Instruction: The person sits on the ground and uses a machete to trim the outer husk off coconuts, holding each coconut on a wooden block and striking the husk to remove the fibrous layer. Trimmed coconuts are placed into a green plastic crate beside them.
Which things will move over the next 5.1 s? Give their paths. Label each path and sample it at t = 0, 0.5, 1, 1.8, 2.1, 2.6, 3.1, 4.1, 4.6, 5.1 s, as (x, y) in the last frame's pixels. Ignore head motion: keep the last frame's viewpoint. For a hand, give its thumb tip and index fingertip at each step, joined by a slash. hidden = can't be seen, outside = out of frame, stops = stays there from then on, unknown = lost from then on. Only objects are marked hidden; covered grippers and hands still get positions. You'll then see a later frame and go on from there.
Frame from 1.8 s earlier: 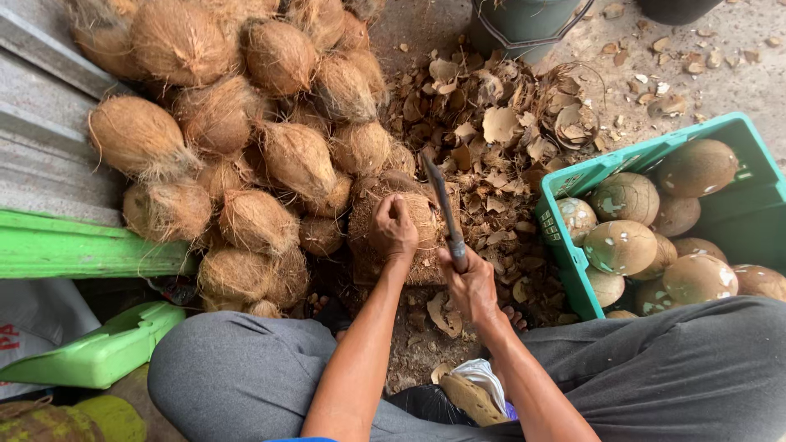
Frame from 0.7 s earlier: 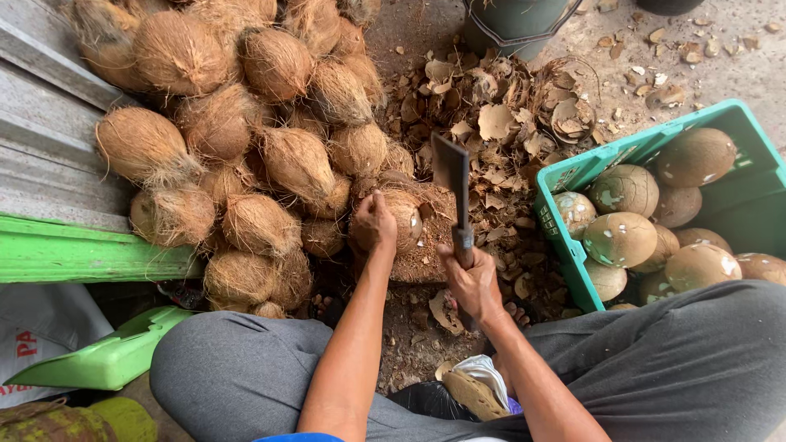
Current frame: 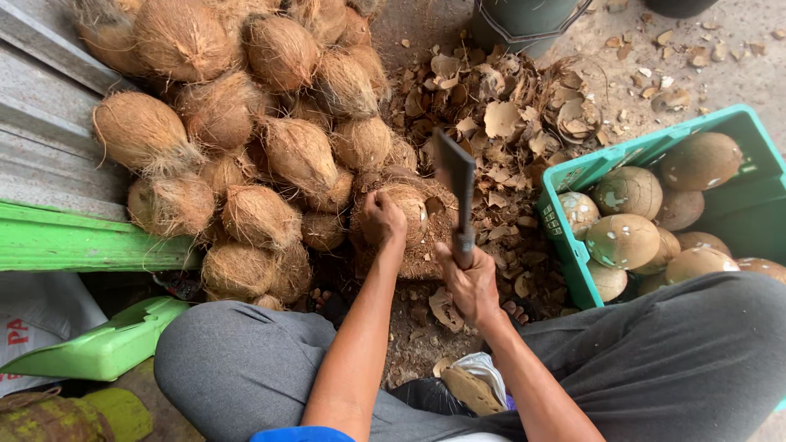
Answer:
machete with a dark blade: (464, 226) (441, 237) (453, 223) (479, 215) (448, 236) (458, 228) (465, 220) (449, 242) (436, 243) (475, 225)
left hand: (379, 192)/(384, 198) (380, 193)/(389, 199) (388, 190)/(392, 195) (388, 193)/(390, 198) (386, 189)/(388, 192) (388, 190)/(391, 195) (404, 199)/(389, 198) (406, 201)/(394, 207) (399, 201)/(382, 191) (398, 192)/(393, 205)
right hand: (440, 249)/(452, 273) (435, 257)/(443, 275) (443, 244)/(456, 265) (458, 244)/(459, 259) (440, 258)/(437, 264) (447, 249)/(445, 259) (452, 255)/(449, 259) (441, 269)/(439, 277) (434, 260)/(427, 266) (451, 250)/(456, 269)

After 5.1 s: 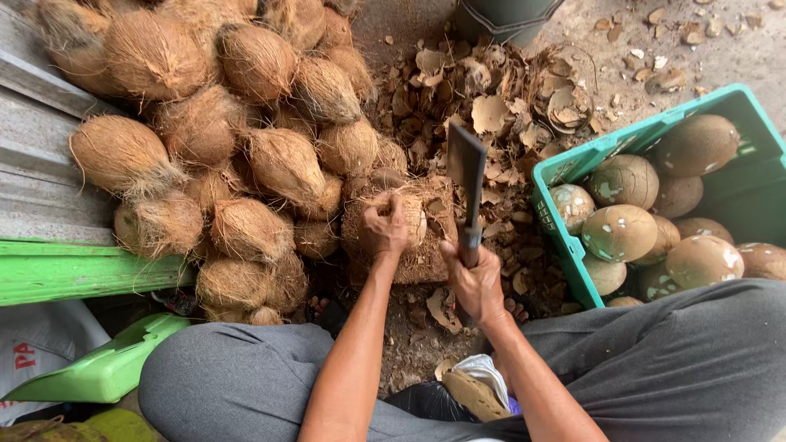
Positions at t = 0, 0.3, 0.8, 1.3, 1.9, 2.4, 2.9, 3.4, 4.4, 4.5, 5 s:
machete with a dark blade: (470, 225) (450, 238) (434, 244) (458, 237) (438, 240) (456, 233) (449, 235) (451, 233) (444, 259) (440, 249) (462, 225)
left hand: (392, 195)/(389, 208) (392, 193)/(388, 203) (371, 199)/(374, 215) (375, 193)/(372, 207) (378, 200)/(380, 211) (374, 204)/(382, 217) (373, 199)/(380, 216) (370, 198)/(374, 217) (377, 209)/(383, 215) (376, 208)/(378, 210) (373, 195)/(379, 201)
right hand: (447, 252)/(453, 271) (441, 265)/(443, 273) (425, 270)/(435, 285) (437, 260)/(438, 272) (431, 260)/(444, 279) (445, 256)/(451, 269) (438, 262)/(448, 278) (432, 256)/(443, 278) (439, 278)/(441, 288) (436, 277)/(441, 285) (444, 258)/(453, 276)

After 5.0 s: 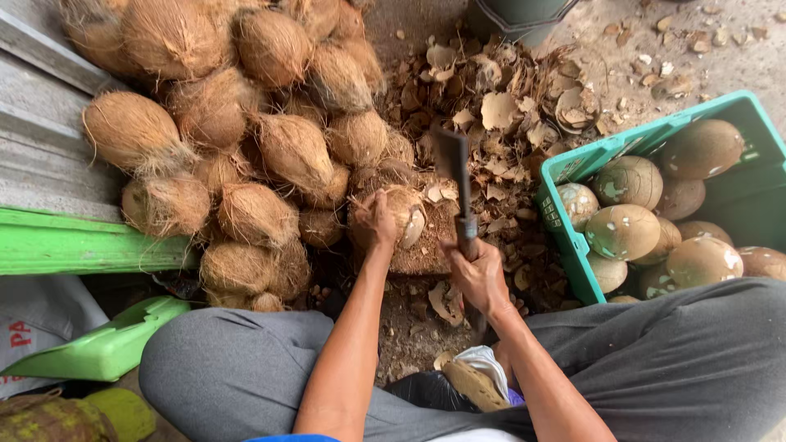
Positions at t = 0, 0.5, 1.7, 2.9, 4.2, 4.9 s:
machete with a dark blade: (465, 219) (468, 220) (444, 228) (455, 233) (462, 234) (463, 220)
left hand: (376, 188)/(382, 194) (375, 183)/(376, 187) (392, 188)/(390, 186) (403, 199)/(406, 201) (398, 196)/(391, 199) (379, 181)/(370, 185)

